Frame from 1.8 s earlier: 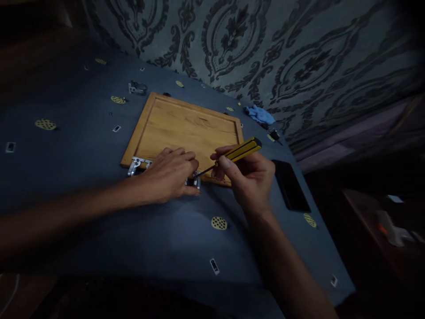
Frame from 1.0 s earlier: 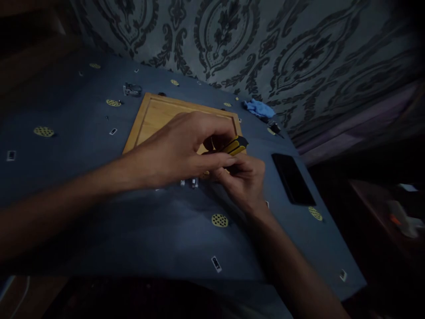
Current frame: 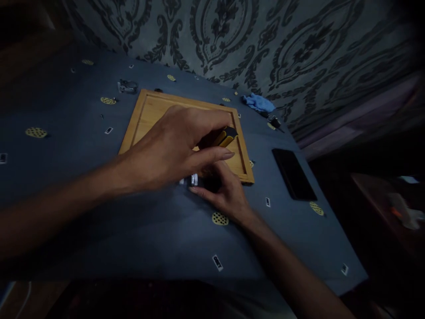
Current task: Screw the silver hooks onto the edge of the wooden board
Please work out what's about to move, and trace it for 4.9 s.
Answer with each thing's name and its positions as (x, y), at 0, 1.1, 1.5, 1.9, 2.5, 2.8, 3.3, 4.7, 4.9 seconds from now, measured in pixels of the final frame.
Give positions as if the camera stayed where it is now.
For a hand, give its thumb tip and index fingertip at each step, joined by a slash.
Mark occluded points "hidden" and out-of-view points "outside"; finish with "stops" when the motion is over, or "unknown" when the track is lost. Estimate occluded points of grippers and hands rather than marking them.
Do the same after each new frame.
left hand: (230, 148)/(208, 153) (222, 144)/(234, 137) (218, 143)/(235, 132) (215, 153)/(236, 140) (212, 143)/(235, 129) (211, 145)/(235, 130) (221, 149)/(231, 137) (231, 142)/(242, 144) (239, 139)/(244, 139)
right hand: (188, 189)/(195, 160) (188, 188)/(197, 164) (188, 188)/(195, 164) (188, 187)/(196, 166) (189, 188)/(196, 166) (189, 188)/(196, 166) (188, 188)/(196, 165) (205, 158)/(212, 139) (205, 156)/(210, 133)

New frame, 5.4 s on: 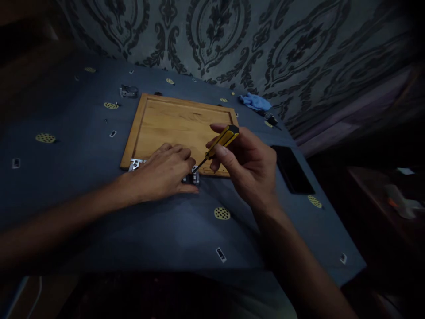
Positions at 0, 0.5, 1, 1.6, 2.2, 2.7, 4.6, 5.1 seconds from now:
yellow and black screwdriver: (218, 146) (223, 146) (228, 157) (228, 156) (239, 158) (234, 155) (235, 145) (233, 141)
left hand: (197, 190)/(189, 171) (197, 186)/(189, 170) (200, 186)/(189, 171) (199, 185)/(188, 172) (199, 186)/(188, 173) (199, 186)/(187, 173) (238, 151)/(237, 149) (227, 139)/(236, 145)
right hand: (211, 145)/(207, 130) (208, 147)/(217, 151) (213, 156)/(218, 157) (210, 160)/(214, 160) (224, 154)/(228, 157) (220, 153)/(224, 157) (191, 185)/(194, 168) (192, 185)/(196, 168)

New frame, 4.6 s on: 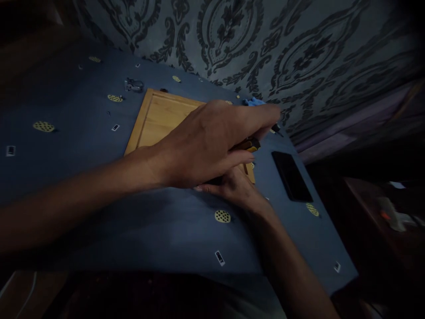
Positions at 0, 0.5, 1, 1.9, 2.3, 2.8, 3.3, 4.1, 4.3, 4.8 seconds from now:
yellow and black screwdriver: (246, 147) (244, 143) (240, 144) (237, 142) (240, 136) (235, 137) (240, 142) (245, 142) (245, 144) (244, 140)
left hand: (248, 153)/(248, 152) (238, 140)/(248, 147) (243, 149)/(253, 147) (229, 143)/(245, 145) (235, 134)/(250, 139) (233, 142)/(242, 140) (238, 145)/(242, 144) (245, 147)/(256, 147) (250, 150)/(254, 152) (244, 145)/(249, 153)

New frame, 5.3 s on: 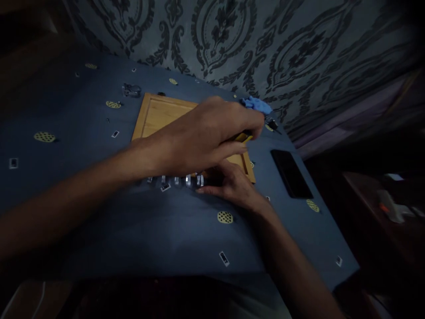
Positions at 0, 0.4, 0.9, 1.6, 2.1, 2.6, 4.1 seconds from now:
left hand: (242, 143)/(249, 149) (244, 145)/(249, 150) (243, 144)/(245, 151) (244, 147)/(243, 155) (239, 147)/(243, 151) (230, 141)/(240, 150) (231, 141)/(241, 150)

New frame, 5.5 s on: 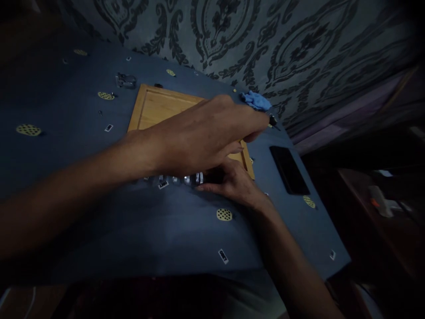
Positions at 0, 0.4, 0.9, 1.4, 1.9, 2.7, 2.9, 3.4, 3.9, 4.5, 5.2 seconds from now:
yellow and black screwdriver: hidden hidden hidden (244, 128) (243, 145) hidden hidden hidden hidden hidden hidden
left hand: (237, 136)/(242, 150) (236, 142)/(242, 152) (239, 145)/(237, 160) (250, 137)/(250, 134) (243, 140)/(238, 154) (247, 145)/(231, 156) (248, 143)/(234, 155) (247, 146)/(236, 156) (245, 149)/(236, 157) (245, 146)/(244, 154) (238, 148)/(241, 155)
right hand: (194, 187)/(202, 170) (195, 188)/(199, 168) (194, 187)/(200, 172) (200, 188)/(198, 164) (213, 170)/(216, 160) (206, 175)/(215, 167) (207, 175)/(215, 167) (210, 170)/(218, 164) (209, 172)/(217, 165) (207, 175)/(216, 166) (207, 171)/(217, 165)

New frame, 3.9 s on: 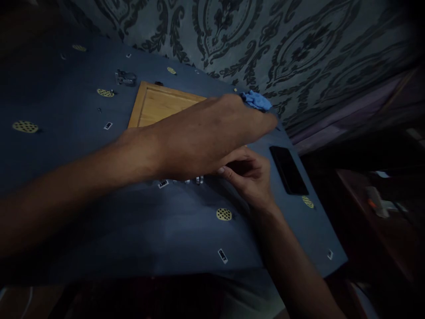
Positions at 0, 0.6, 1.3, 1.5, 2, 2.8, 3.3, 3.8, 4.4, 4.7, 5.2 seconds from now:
left hand: (246, 146)/(237, 154) (246, 144)/(245, 151) (240, 145)/(242, 153) (241, 147)/(243, 153) (244, 148)/(246, 154) (246, 156)/(241, 159) (242, 156)/(243, 160) (236, 157)/(237, 159) (237, 149)/(235, 160) (236, 152)/(242, 161) (242, 153)/(244, 163)
right hand: (210, 170)/(218, 163) (208, 173)/(217, 163) (207, 168)/(218, 163) (206, 168)/(217, 165) (206, 168)/(218, 167) (208, 165)/(220, 171) (208, 167)/(221, 172) (204, 172)/(209, 163) (195, 185)/(195, 168) stops

